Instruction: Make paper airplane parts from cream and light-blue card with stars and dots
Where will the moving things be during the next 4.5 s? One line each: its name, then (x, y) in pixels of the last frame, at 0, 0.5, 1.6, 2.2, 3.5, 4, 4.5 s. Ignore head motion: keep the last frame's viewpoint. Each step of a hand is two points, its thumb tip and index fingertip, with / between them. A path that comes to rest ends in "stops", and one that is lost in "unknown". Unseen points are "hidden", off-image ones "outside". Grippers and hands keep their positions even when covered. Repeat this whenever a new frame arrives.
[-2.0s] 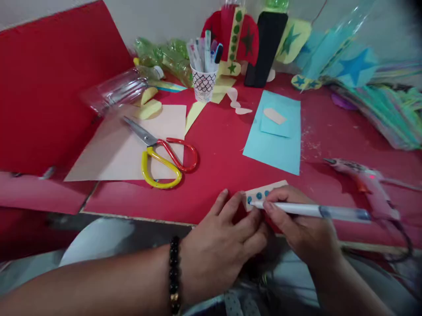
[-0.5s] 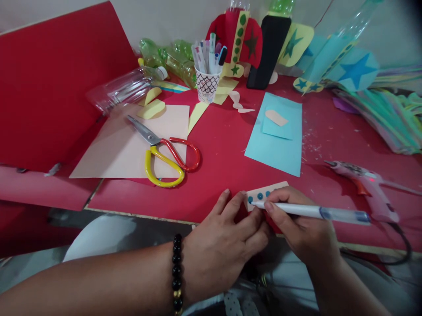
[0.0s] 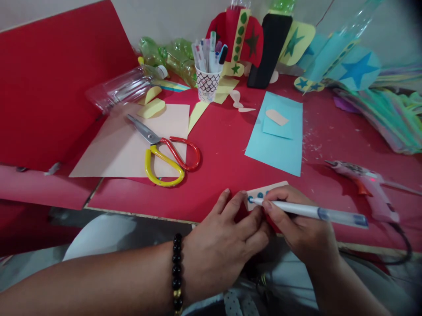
white marker pen with blue end: (309, 211) (309, 211) (312, 210) (308, 210) (399, 224) (330, 220) (327, 219)
right hand: (267, 204)/(267, 206) (268, 203)/(268, 206) (269, 201)/(269, 204) (268, 203)/(267, 206) (347, 199)/(347, 194) (286, 207)/(285, 208) (284, 205)/(284, 207)

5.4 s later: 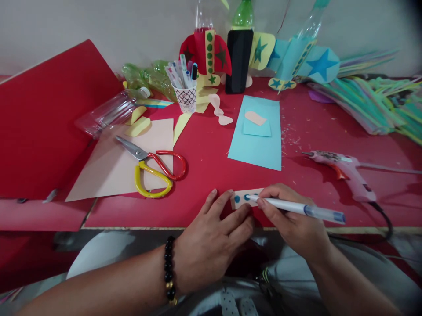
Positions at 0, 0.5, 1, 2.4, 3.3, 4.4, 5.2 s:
white marker pen with blue end: (296, 207) (299, 207) (300, 206) (373, 212) (304, 190) (287, 191) (287, 191)
cream card strip with blue dots: (251, 196) (251, 196) (251, 196) (251, 196) (254, 196) (260, 205) (215, 182)
left hand: (242, 240)/(255, 221) (243, 241)/(255, 221) (242, 240)/(254, 220) (214, 257)/(228, 256) (246, 211)/(240, 188) (246, 212)/(260, 195) (209, 183)/(209, 184)
right hand: (262, 202)/(262, 203) (264, 200)/(263, 201) (262, 200)/(263, 203) (341, 188)/(329, 183) (310, 191)/(291, 178) (277, 211)/(263, 195) (252, 192)/(245, 183)

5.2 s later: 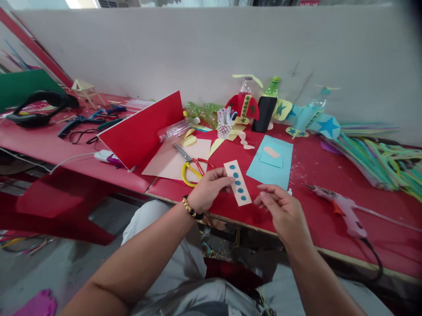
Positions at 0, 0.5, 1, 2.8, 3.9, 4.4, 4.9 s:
cream card strip with blue dots: (237, 183) (191, 166) (189, 168) (217, 190) (220, 192) (226, 200) (224, 204)
scissors with red and yellow handles: (192, 163) (185, 158) hidden (247, 235) hidden hidden hidden
left hand: (237, 178)/(236, 180) (191, 161)/(186, 166) (190, 164)/(187, 168) (218, 185)/(219, 184) (220, 187)/(221, 186) (225, 194)/(224, 195) (225, 199)/(224, 200)
right hand: (261, 192)/(257, 188) (193, 178)/(193, 175) (205, 171)/(208, 169) (255, 264)/(237, 251) unknown

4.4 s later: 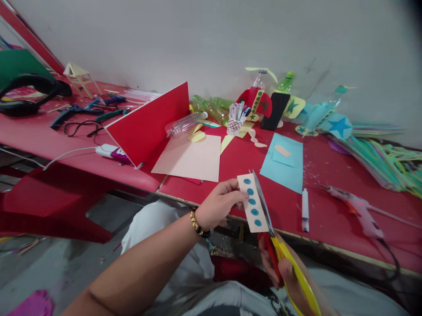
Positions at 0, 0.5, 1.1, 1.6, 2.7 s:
cream card strip with blue dots: (253, 202) (251, 206) (241, 242) (265, 198) (243, 189)
scissors with red and yellow handles: hidden hidden (282, 209) (326, 205) (277, 259)
left hand: (249, 196)/(248, 196) (251, 201)/(248, 201) (250, 240)/(241, 235) (256, 194)/(257, 196) (245, 191)/(246, 191)

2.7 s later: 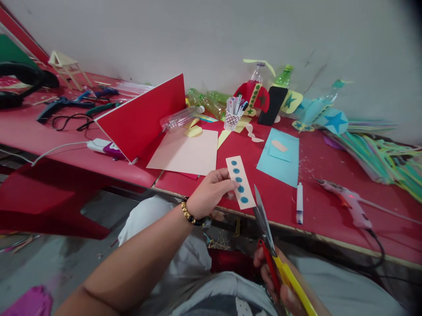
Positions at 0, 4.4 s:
cream card strip with blue dots: (240, 183) (253, 201)
scissors with red and yellow handles: (272, 250) (273, 236)
left hand: (242, 185)/(243, 185) (259, 204)/(260, 206)
right hand: (284, 285)/(259, 259) (279, 249)/(261, 248)

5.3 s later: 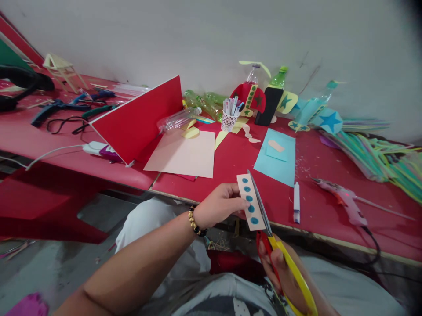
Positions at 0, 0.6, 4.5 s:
cream card strip with blue dots: (251, 202) (247, 206) (224, 181)
scissors with red and yellow handles: (270, 236) (284, 237) (208, 165)
left hand: (256, 205)/(256, 207) (251, 210)/(251, 204) (227, 176)/(227, 177)
right hand: (276, 250)/(261, 256) (288, 247)/(273, 248) (243, 181)/(235, 177)

